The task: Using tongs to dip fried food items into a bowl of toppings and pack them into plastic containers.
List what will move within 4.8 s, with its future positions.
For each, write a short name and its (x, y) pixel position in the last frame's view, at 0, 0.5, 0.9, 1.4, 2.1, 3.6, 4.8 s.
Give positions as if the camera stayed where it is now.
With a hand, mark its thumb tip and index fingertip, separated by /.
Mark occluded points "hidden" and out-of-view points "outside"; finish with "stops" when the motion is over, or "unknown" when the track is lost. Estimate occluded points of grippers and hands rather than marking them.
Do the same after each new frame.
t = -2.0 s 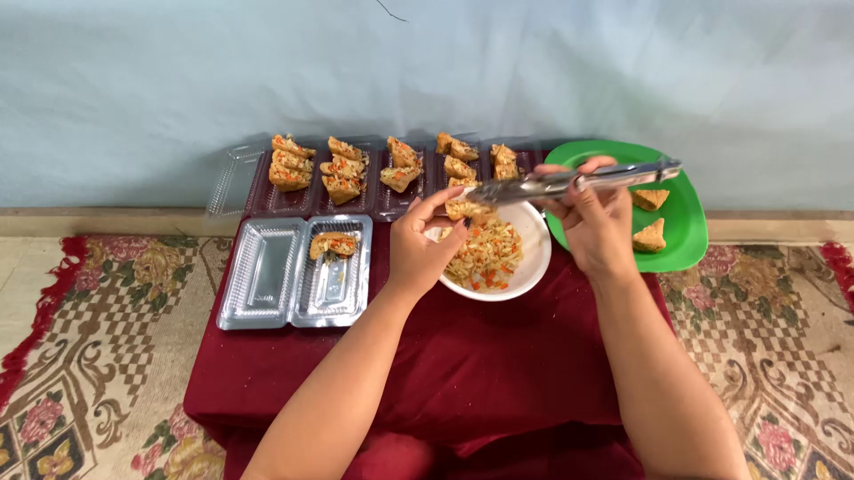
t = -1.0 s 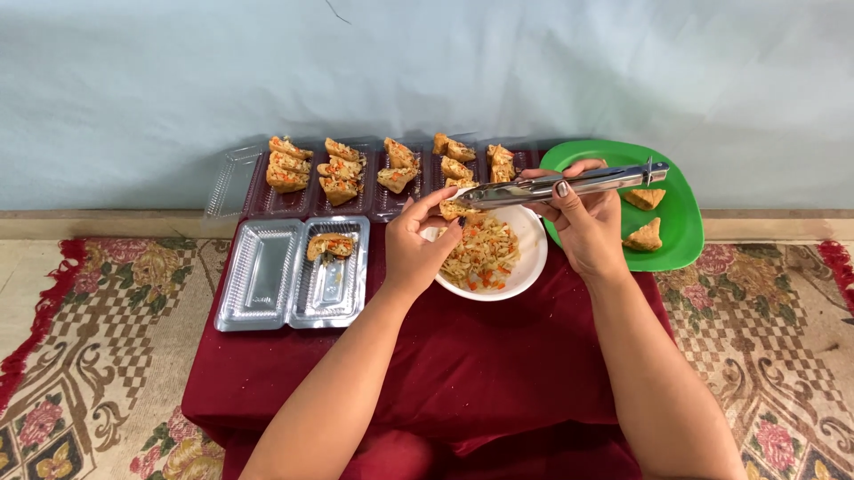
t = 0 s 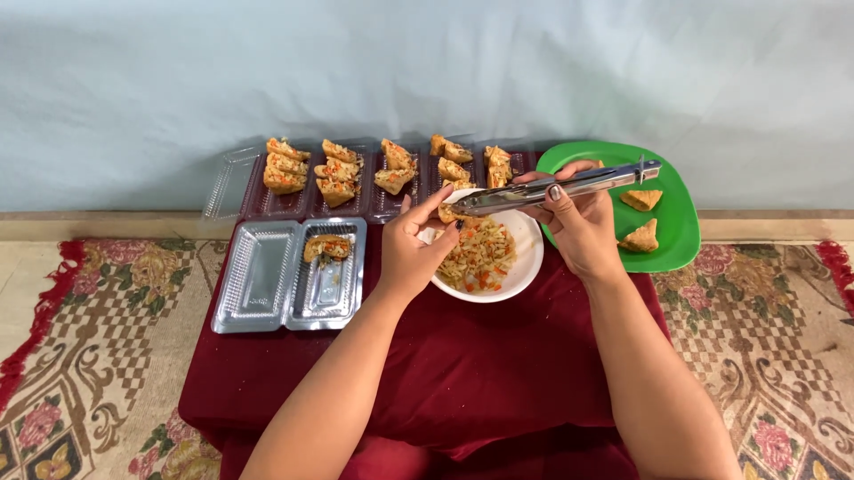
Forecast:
metal tongs: (556, 188) (562, 184) (555, 189) (578, 181) (547, 199) (541, 204) (577, 182)
stuffed fried tofu triangle: (458, 215) (456, 209) (455, 211) (446, 201) (446, 201) (447, 204) (459, 214)
left hand: (454, 232)/(451, 190) (451, 230)/(448, 188) (452, 229)/(448, 190) (442, 223)/(433, 179) (440, 224)/(435, 182) (442, 225)/(437, 184) (454, 232)/(445, 183)
right hand: (554, 184)/(564, 174) (561, 180)/(572, 170) (550, 186)/(561, 175) (577, 174)/(589, 168) (519, 211)/(532, 196) (511, 219)/(523, 204) (577, 180)/(587, 171)

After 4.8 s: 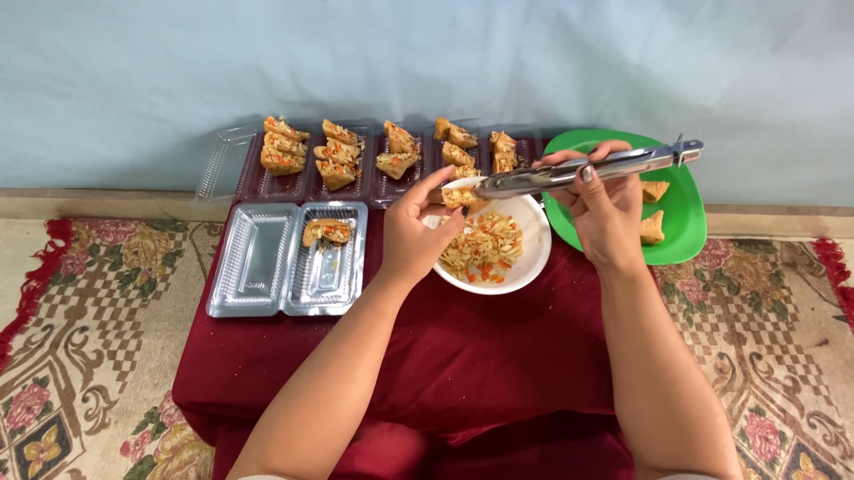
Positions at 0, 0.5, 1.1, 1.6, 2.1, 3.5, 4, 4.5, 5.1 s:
metal tongs: (588, 169) (588, 170) (584, 171) (591, 168) (587, 169) (573, 176) (544, 191) (552, 192) (551, 195)
stuffed fried tofu triangle: (466, 199) (469, 201) (465, 202) (469, 202) (471, 200) (447, 180) stops
left hand: (459, 218)/(452, 167) (462, 220)/(461, 176) (465, 220)/(467, 182) (464, 222)/(466, 188) (465, 219)/(462, 177) (443, 206)/(437, 162) (451, 210)/(448, 172) stops
right hand: (589, 166)/(599, 158) (589, 166)/(599, 157) (580, 166)/(592, 157) (589, 165)/(601, 156) (591, 165)/(600, 155) (549, 175)/(570, 164) (508, 206)/(521, 191) (523, 206)/(536, 191) (521, 211)/(536, 192)

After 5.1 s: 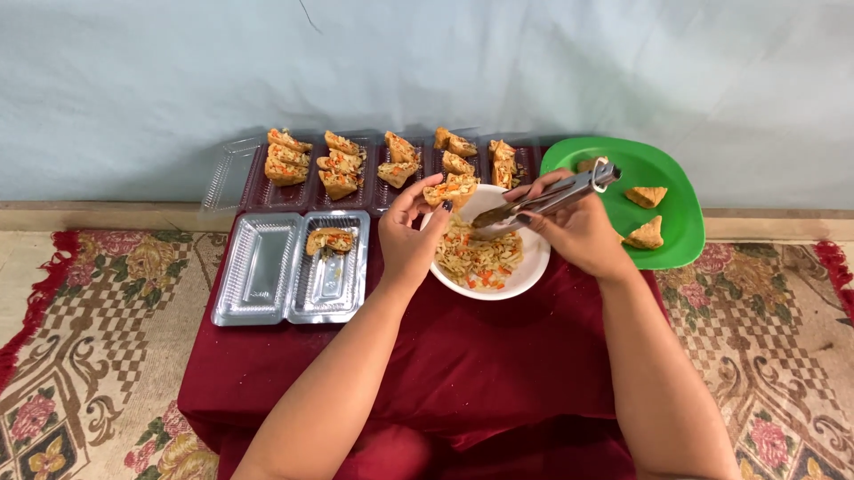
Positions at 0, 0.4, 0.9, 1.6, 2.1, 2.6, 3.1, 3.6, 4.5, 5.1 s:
metal tongs: (547, 201) (552, 196) (555, 195) (551, 197) (592, 173) (581, 179) (575, 182) (577, 180) (597, 170) (564, 174)
stuffed fried tofu triangle: (450, 192) (451, 192) (452, 192) (449, 193) (451, 193) (460, 202) (463, 208) (465, 207) (455, 196) (448, 189)
left hand: (445, 216)/(441, 181) (446, 216)/(442, 181) (446, 215)/(442, 179) (445, 214)/(440, 178) (448, 215)/(439, 178) (461, 225)/(447, 179) (465, 227)/(454, 184) (463, 226)/(455, 190) (452, 216)/(446, 185) (441, 212)/(435, 178)
right hand: (517, 217)/(532, 198) (524, 207)/(540, 191) (525, 207)/(539, 192) (521, 207)/(534, 197) (587, 165)/(602, 164) (573, 180)/(589, 172) (570, 183)/(582, 173) (576, 179)/(588, 171) (603, 161)/(612, 159) (524, 187)/(541, 175)

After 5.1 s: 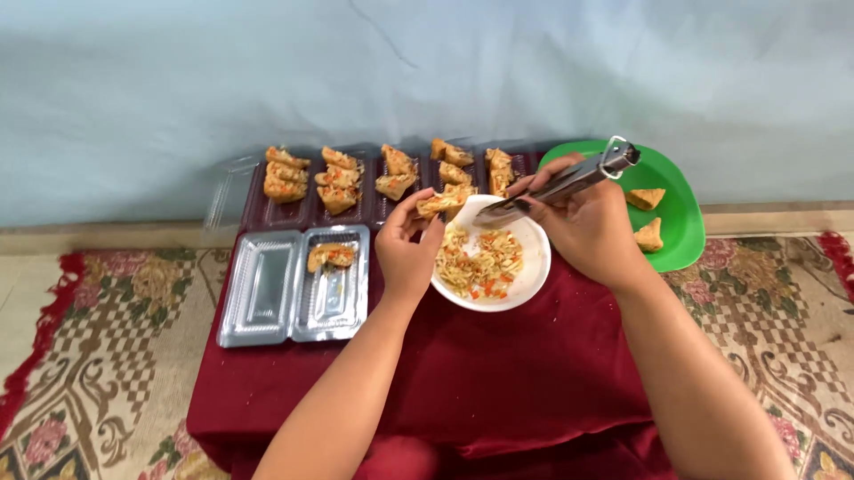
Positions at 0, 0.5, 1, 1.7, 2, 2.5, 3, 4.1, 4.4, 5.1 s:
metal tongs: (558, 185) (513, 183) (543, 183) (520, 174) (512, 186) (535, 173) (529, 206) (533, 207) (524, 212) (578, 175)
right hand: (519, 199)/(536, 187) (487, 204)/(489, 189) (504, 208)/(506, 191) (486, 203)/(488, 189) (488, 212)/(486, 199) (497, 195)/(509, 181) (498, 220)/(508, 207) (499, 221)/(513, 208) (495, 227)/(504, 214) (565, 169)/(578, 165)

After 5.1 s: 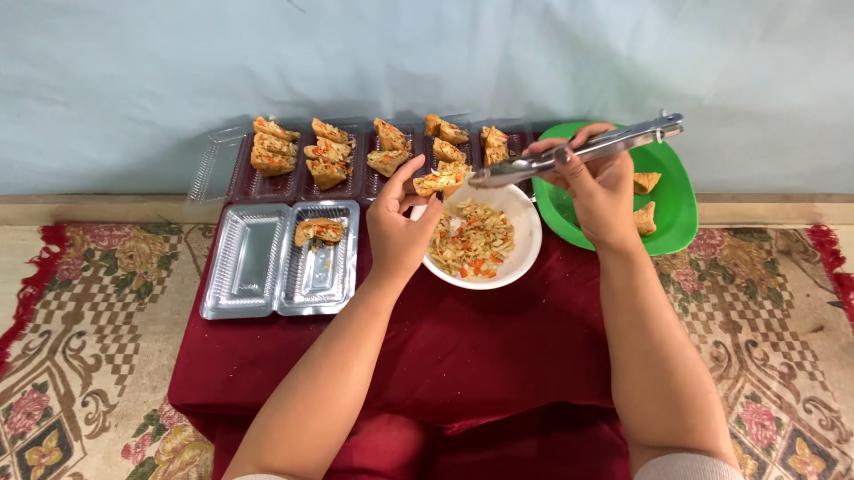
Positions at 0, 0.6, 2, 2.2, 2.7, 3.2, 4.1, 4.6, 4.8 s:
metal tongs: (576, 152) (568, 159) (568, 154) (570, 154) (572, 152) (563, 155) (559, 158) (551, 161) (550, 160)
stuffed fried tofu triangle: (442, 180) (452, 196) stops
left hand: (434, 202)/(420, 157) (450, 217)/(440, 168) stops
right hand: (564, 145)/(577, 142) (553, 154)/(570, 145) (569, 148)/(580, 143) (570, 147)/(582, 141) (575, 145)/(585, 140) (569, 147)/(578, 144) (565, 150)/(573, 145) (552, 156)/(564, 151) (551, 156)/(561, 152)

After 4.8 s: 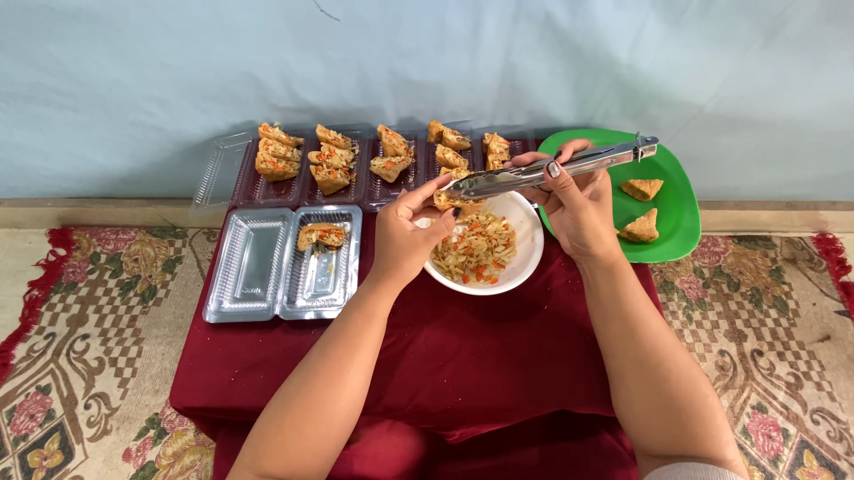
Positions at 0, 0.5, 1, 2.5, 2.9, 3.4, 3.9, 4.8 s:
metal tongs: (552, 167) (550, 170) (555, 166) (522, 190) (533, 189) (536, 186) (581, 160) (565, 165)
stuffed fried tofu triangle: (456, 203) (459, 204) (460, 202) (441, 186) (440, 186) (440, 187) (454, 200) (457, 204)
left hand: (452, 221)/(447, 179) (456, 221)/(451, 181) (458, 219)/(448, 180) (437, 208)/(427, 169) (436, 208)/(428, 168) (435, 209)/(425, 165) (448, 219)/(436, 171) (453, 223)/(450, 185)
right hand: (553, 163)/(563, 159) (550, 164)/(559, 158) (560, 161)/(569, 157) (491, 207)/(503, 195) (502, 206)/(515, 192) (503, 200)/(517, 188) (567, 158)/(589, 151) (557, 160)/(574, 152)

